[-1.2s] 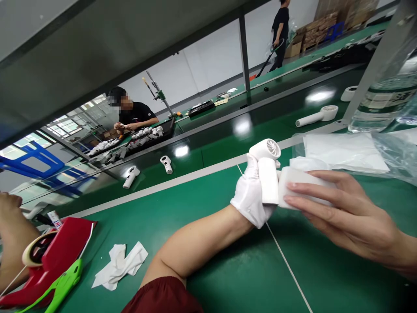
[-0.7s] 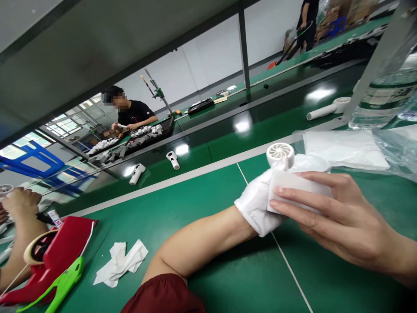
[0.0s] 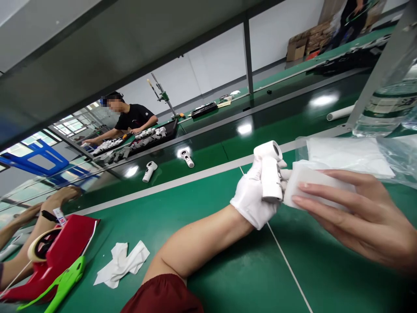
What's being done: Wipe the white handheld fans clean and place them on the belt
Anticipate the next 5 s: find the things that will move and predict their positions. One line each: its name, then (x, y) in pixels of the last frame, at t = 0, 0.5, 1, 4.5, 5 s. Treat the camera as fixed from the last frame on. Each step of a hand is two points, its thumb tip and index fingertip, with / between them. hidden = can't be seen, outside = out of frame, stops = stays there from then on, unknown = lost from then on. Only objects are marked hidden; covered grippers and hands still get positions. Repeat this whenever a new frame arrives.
white cleaning sponge: (316, 189) (319, 185) (318, 197) hidden hidden
white handheld fan: (270, 170) (270, 168) hidden (319, 115) (319, 115)
right hand: (315, 208)/(298, 202) (314, 207)/(301, 198) (313, 221)/(296, 212) unknown

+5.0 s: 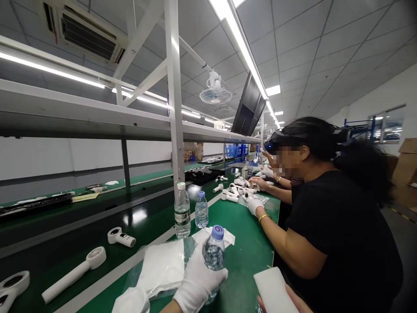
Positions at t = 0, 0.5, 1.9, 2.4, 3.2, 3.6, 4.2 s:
white cleaning sponge: hidden outside hidden hidden (114, 306) outside outside
clear bottle with blue cap: (214, 259) (184, 298) hidden hidden hidden outside outside
left hand: (223, 273)/(214, 235) outside/(184, 277) unknown

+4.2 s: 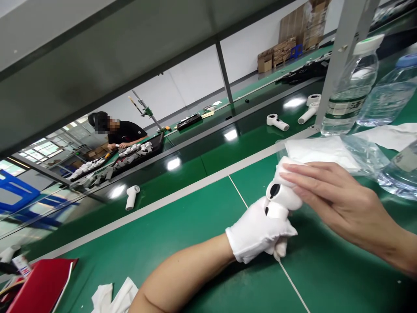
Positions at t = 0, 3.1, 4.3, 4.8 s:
white cleaning sponge: (292, 174) (276, 212) (309, 169) (313, 168)
white handheld fan: (280, 205) (263, 182) (248, 183) (243, 177)
left hand: (300, 228)/(288, 218) (259, 175)/(271, 194) (256, 177)/(260, 184) (246, 172)/(259, 190)
right hand: (296, 196)/(279, 178) (282, 229)/(258, 227) (307, 189)/(303, 177) (306, 184)/(305, 171)

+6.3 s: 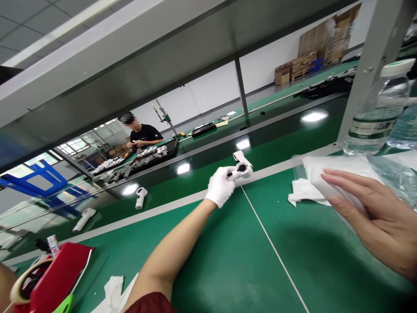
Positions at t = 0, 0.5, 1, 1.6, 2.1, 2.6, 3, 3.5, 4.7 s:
white cleaning sponge: (336, 185) (333, 184) (357, 184) (333, 192) (338, 194) (310, 193) (332, 191) (297, 218) (300, 213)
white handheld fan: (238, 172) (275, 155) stops
white handheld fan: (241, 157) (241, 157) (285, 136) (305, 207) (313, 206) (295, 205) (298, 195) (277, 192) (277, 189)
left hand: (236, 182)/(238, 172) (244, 151)/(235, 149) (279, 147)/(276, 151) (325, 228)/(313, 221) (291, 214)/(295, 205) (277, 200)/(273, 206) (308, 216)/(295, 210) (264, 181)/(293, 191) (280, 182)/(301, 195)
right hand: (332, 199)/(325, 178) (331, 203)/(325, 179) (349, 198)/(337, 172) (323, 208)/(312, 189) (330, 197)/(315, 180) (313, 214)/(293, 200) (327, 199)/(316, 179) (299, 237)/(280, 225) (303, 233)/(282, 224)

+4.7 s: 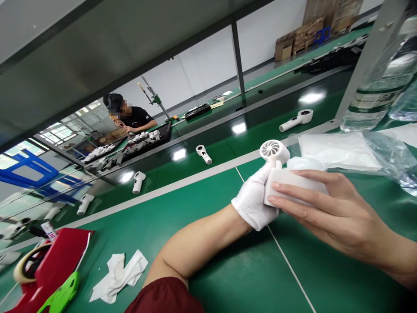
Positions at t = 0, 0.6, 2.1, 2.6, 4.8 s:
white cleaning sponge: (293, 189) (302, 189) (346, 154) (350, 152) (319, 164)
white handheld fan: (274, 162) (266, 167) (283, 154) (280, 158) (318, 114)
white handheld fan: (138, 182) (138, 182) (138, 182) (138, 182) (294, 196)
left hand: (275, 160)/(296, 171) (257, 159)/(285, 163) (278, 159)/(293, 166) (285, 180)/(269, 164) (315, 215)/(305, 203)
right hand: (295, 207)/(275, 199) (299, 205)/(279, 199) (336, 165)/(338, 142) (343, 165)/(340, 139) (316, 186)/(308, 167)

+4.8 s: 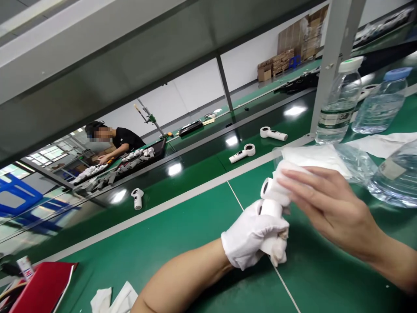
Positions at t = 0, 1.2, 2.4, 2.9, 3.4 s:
white cleaning sponge: (293, 178) (287, 182) (284, 197) (283, 199) (286, 201)
white handheld fan: (272, 210) (274, 201) (255, 183) (251, 184) (252, 179)
left hand: (294, 226)/(288, 215) (269, 212)/(268, 208) (250, 173)/(268, 178) (247, 169)/(267, 177) (245, 169)/(269, 174)
right hand: (295, 198)/(282, 182) (293, 192)/(278, 179) (284, 217)/(268, 209) (284, 216)/(265, 209) (290, 216)/(270, 210)

